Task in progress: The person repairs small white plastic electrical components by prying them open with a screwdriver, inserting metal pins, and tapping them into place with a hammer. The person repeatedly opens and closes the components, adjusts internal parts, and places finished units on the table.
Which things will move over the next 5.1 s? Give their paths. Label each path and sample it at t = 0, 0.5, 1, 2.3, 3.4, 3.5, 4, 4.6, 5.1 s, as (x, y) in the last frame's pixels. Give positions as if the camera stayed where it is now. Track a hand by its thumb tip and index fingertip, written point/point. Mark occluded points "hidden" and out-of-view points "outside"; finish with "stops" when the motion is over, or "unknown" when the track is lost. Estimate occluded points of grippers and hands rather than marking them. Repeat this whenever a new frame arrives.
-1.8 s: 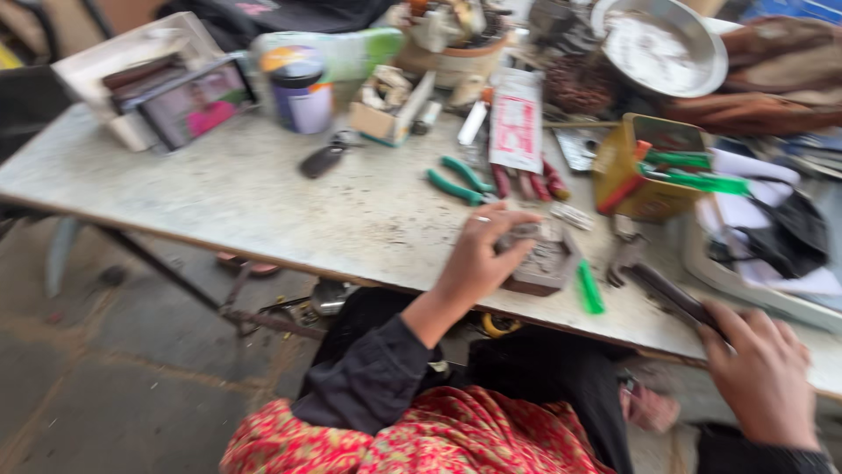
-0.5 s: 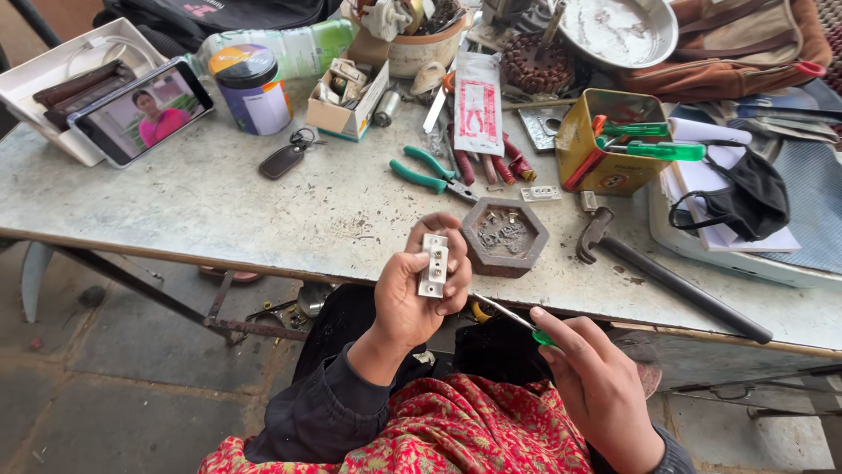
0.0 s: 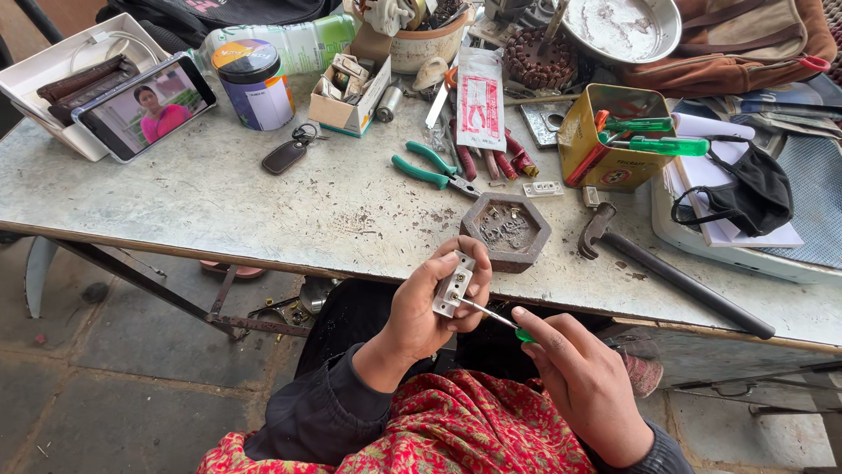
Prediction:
claw hammer with dark handle: (666, 273) (666, 273) (666, 273) (666, 273) (664, 261) (661, 273) (665, 261) (670, 279) (573, 260)
green-handled screwdriver: (510, 325) (511, 324) (487, 341) (573, 246) (560, 232) stops
white plastic electrical component: (454, 283) (449, 299) (450, 294) (501, 245) (515, 227) stops
left hand: (452, 257)/(481, 261) (451, 249)/(481, 264) (433, 250)/(460, 241) (486, 256)/(500, 238) (502, 236)/(498, 219) stops
right hand: (526, 352)/(517, 308) (527, 345)/(521, 309) (490, 359)/(484, 334) (566, 263)/(579, 256) (579, 268)/(578, 256) (573, 266)/(570, 245) (667, 280)/(678, 271) (633, 294)/(671, 252) (593, 303)/(598, 253)

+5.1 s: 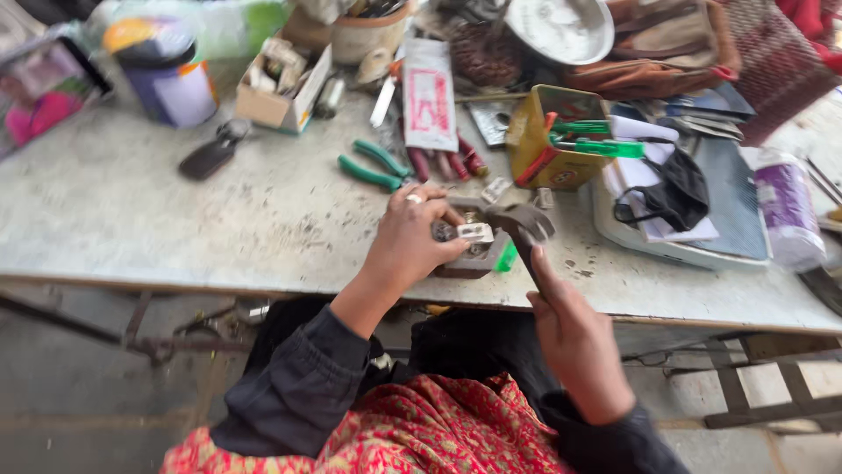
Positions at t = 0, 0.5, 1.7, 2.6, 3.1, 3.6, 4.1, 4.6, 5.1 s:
claw hammer with dark handle: (537, 270) (637, 265) (634, 263) (546, 254) (602, 254) (559, 265) (562, 266) (564, 267) (569, 272)
right hand: (553, 308)/(558, 260) (570, 310)/(584, 262) (586, 309)/(606, 254) (554, 296)/(552, 258) (576, 291)/(592, 232) (547, 295)/(579, 244) (565, 274)/(579, 238) (559, 261)/(571, 235) (561, 264)/(572, 239)

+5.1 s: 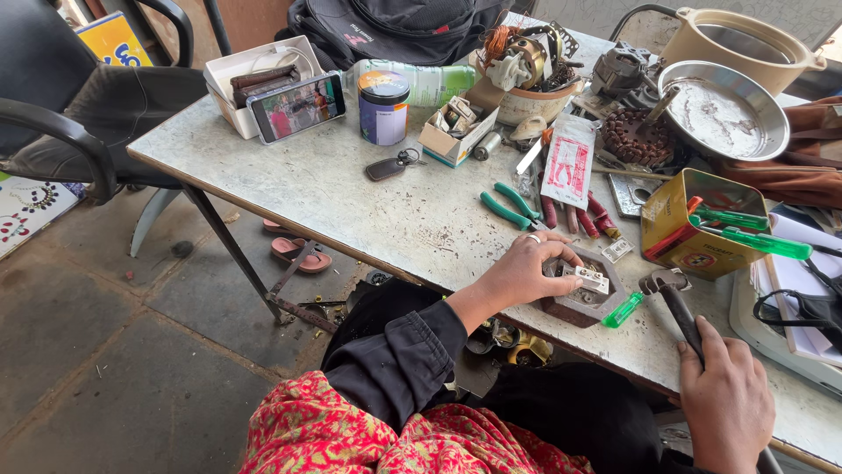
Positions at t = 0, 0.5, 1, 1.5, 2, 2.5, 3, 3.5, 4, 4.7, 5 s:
claw hammer with dark handle: (688, 329) (695, 328) (669, 278) (669, 278) (669, 278) (669, 278) (669, 278) (692, 341) (696, 355) (725, 323) (659, 336)
green-handled screwdriver: (631, 303) (631, 303) (631, 303) (628, 295) (640, 311) (684, 290) (609, 264) (619, 300) stops
right hand: (685, 346)/(704, 325) (683, 345)/(703, 329) (646, 335)/(659, 302) (618, 318)/(628, 297) (643, 352)/(642, 335) (714, 324)/(714, 310) (649, 300)/(663, 279) (712, 402)/(734, 397) (678, 441)/(716, 401) (721, 406)/(751, 359) (674, 426)/(679, 368)

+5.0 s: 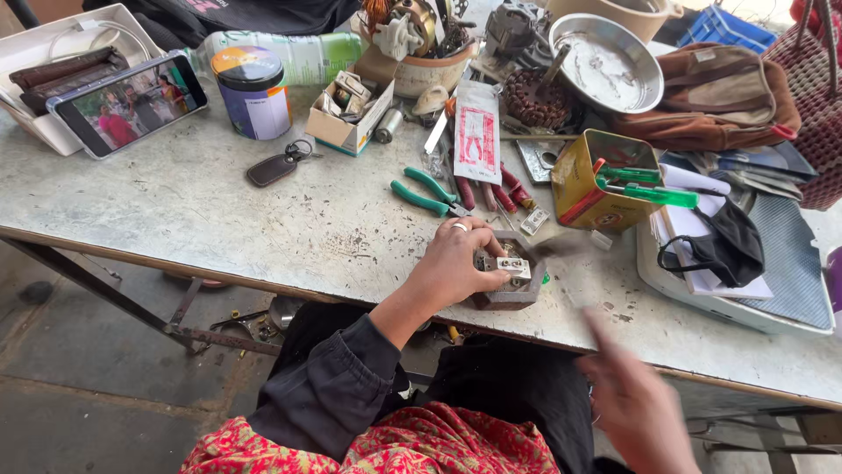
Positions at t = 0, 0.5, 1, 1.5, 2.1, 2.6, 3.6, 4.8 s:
claw hammer with dark handle: (585, 309) (579, 295) (657, 289) (613, 297) (636, 307) (636, 307) (636, 307) (616, 300)
white plastic electrical component: (512, 267) (512, 263) (513, 264) (502, 237) (500, 233) (503, 237) (505, 242) (502, 265)
left hand: (507, 279)/(497, 258) (506, 278)/(497, 256) (506, 276)/(496, 256) (493, 247)/(491, 232) (488, 240)/(487, 233) (499, 255)/(492, 238) (503, 254)/(503, 229) (498, 271)/(507, 253)
right hand: (603, 379)/(601, 323) (594, 368)/(600, 317) (637, 353)/(661, 305) (629, 335)/(631, 295) (510, 271)/(517, 257) (504, 262)/(512, 259) (507, 265)/(513, 255) (627, 317)/(637, 303)

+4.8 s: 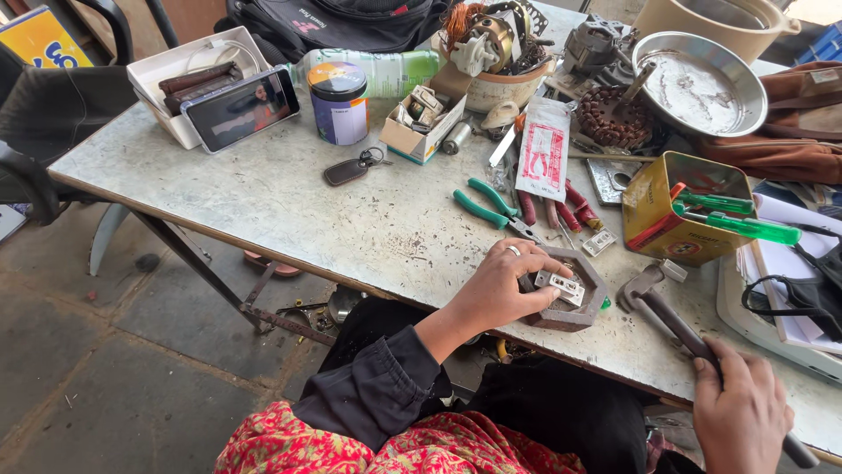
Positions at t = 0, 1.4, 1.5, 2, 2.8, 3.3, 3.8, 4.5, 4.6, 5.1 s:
claw hammer with dark handle: (691, 340) (669, 325) (688, 317) (715, 313) (695, 318) (695, 317) (737, 336) stops
white plastic electrical component: (559, 287) (571, 287) (569, 285) (572, 284) (580, 282) (583, 282) (572, 284) (564, 275) (573, 277) (561, 273)
right hand: (703, 361)/(717, 347) (678, 378)/(708, 335) (683, 361)/(714, 325) (694, 359)/(720, 331) (727, 362)/(723, 338) (709, 363)/(715, 344) (666, 333)/(672, 317) (587, 281)/(587, 270) (585, 283)/(589, 271) (578, 291)/(576, 277)

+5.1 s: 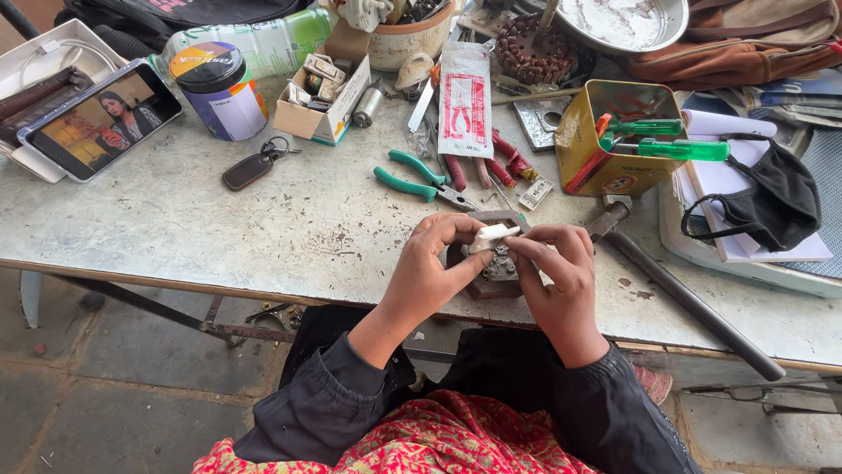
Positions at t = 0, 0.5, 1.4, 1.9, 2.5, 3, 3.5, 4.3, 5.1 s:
claw hammer with dark handle: (678, 292) (678, 292) (678, 292) (669, 281) (637, 270) stops
green-handled screwdriver: (541, 256) (541, 256) (541, 256) (541, 256) (541, 256) (601, 228) (591, 264) (593, 248) (576, 234)
white plastic electrical component: (492, 237) (483, 231) (491, 259) (491, 255) (493, 257) (503, 259) (505, 258) stops
left hand: (488, 257)/(481, 234) (476, 238)/(476, 225) (489, 269)/(499, 243) (495, 269)/(499, 242) (488, 265)/(500, 239) (499, 262)/(504, 238) (498, 264)/(501, 237) (504, 263)/(512, 231) (506, 259)/(509, 243)
right hand: (514, 253)/(507, 239) (517, 257)/(509, 247) (613, 266)/(619, 242) (668, 273)/(680, 255) (564, 277)/(566, 239) (671, 257)/(665, 236) (670, 270)/(665, 254) (673, 252)/(659, 239) (604, 241)/(578, 217)

